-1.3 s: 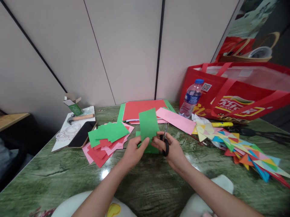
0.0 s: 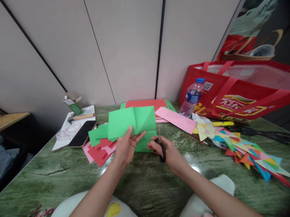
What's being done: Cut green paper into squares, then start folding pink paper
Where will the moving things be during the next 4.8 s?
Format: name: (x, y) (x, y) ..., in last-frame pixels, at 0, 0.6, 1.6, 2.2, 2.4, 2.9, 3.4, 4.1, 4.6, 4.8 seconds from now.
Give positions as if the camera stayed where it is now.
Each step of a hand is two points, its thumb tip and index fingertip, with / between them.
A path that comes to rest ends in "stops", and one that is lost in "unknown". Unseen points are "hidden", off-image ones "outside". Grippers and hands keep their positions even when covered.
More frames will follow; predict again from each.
black-handled scissors: (162, 149) (153, 160) (154, 158) stops
creased green paper sheet: (132, 122) (137, 123) (137, 125) (137, 126) (137, 126) (137, 126) (137, 126) (137, 126) (140, 126) (140, 126)
left hand: (133, 127)/(134, 131) (142, 131)/(144, 132) (144, 134)/(147, 141) (145, 134)/(146, 144) (145, 134)/(145, 146) (144, 135)/(148, 143) (144, 134)/(147, 138) (143, 136)/(148, 142) stops
right hand: (151, 143)/(153, 141) (143, 167)/(144, 160) (145, 167)/(147, 157) (144, 168)/(148, 155) (145, 168)/(148, 156) (144, 164)/(147, 157) stops

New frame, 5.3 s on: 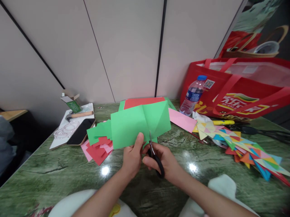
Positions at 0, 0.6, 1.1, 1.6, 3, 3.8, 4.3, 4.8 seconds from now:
black-handled scissors: (155, 156) (155, 155) (154, 155) (156, 155) (157, 152) stops
creased green paper sheet: (140, 124) (139, 125) (140, 125) (144, 127) (140, 126) (138, 130) stops
left hand: (142, 135)/(148, 141) (142, 135)/(147, 140) (143, 136)/(147, 140) (146, 138)/(148, 138) (140, 133)/(143, 132) (143, 137)/(140, 135) (143, 137)/(140, 137) (141, 134)/(136, 126)
right hand: (143, 161)/(144, 157) (142, 159)/(146, 159) (143, 159)/(145, 156) (144, 157)/(146, 153) (144, 154)/(147, 155) (146, 158)/(150, 151) (145, 156)/(151, 150) (145, 158)/(149, 151)

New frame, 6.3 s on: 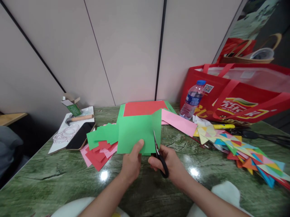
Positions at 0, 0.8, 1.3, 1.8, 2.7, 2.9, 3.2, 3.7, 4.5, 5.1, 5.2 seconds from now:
black-handled scissors: (159, 155) (159, 155) (174, 158) (166, 149) (167, 148) (157, 160) (153, 166) (155, 164) stops
creased green paper sheet: (139, 133) (140, 133) (128, 131) (141, 157) (142, 130) (138, 128) (132, 127) (137, 131) stops
left hand: (142, 139)/(138, 132) (143, 139)/(139, 133) (126, 131)/(124, 125) (134, 133)/(139, 138) unknown
right hand: (146, 162)/(151, 156) (146, 160)/(152, 159) (158, 158)/(161, 152) (156, 147)/(153, 145) (158, 142)/(158, 145) (146, 164)/(145, 155) (145, 189)/(141, 166) (147, 180)/(142, 164) (147, 182)/(143, 163) (146, 176)/(144, 162) (146, 176)/(144, 162)

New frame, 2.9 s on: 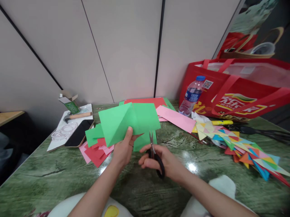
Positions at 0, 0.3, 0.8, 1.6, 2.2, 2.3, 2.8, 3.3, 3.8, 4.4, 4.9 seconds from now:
black-handled scissors: (155, 156) (151, 162) (153, 160) (154, 160) (154, 159) (154, 159) (154, 157) stops
creased green paper sheet: (136, 125) (130, 124) (135, 127) stops
right hand: (144, 160)/(143, 152) (143, 184)/(139, 162) (145, 176)/(141, 160) (145, 177)/(141, 159) (145, 172)/(142, 158) (144, 171)/(143, 159) (143, 166)/(142, 158) (142, 164)/(143, 157) (141, 161)/(143, 157) stops

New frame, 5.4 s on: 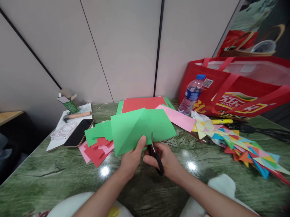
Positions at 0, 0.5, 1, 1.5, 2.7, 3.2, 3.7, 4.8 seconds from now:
creased green paper sheet: (141, 130) (140, 130) (140, 129) (139, 129) (149, 128) (150, 129) hidden (142, 126)
right hand: (143, 159)/(148, 155) (144, 158)/(146, 153) (143, 158)/(144, 152) (143, 155)/(145, 154) (143, 156)/(150, 155) (144, 154)/(150, 155) (143, 153)/(151, 159) (140, 159)/(143, 159)

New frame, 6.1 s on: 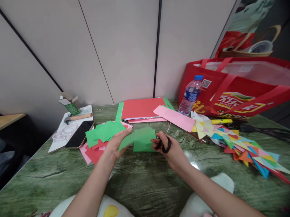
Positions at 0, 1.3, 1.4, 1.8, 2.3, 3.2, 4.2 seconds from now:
black-handled scissors: (165, 140) (163, 144) (161, 147) (160, 154) (161, 155) stops
creased green paper sheet: (137, 138) (131, 126) (133, 127) (139, 132) (141, 134) (142, 134) (145, 138)
right hand: (159, 132)/(155, 136) (149, 145)/(152, 138) (147, 149)/(151, 142) (144, 154)/(148, 148) (145, 154)/(144, 142) (146, 152)/(151, 149) (148, 145)/(147, 142)

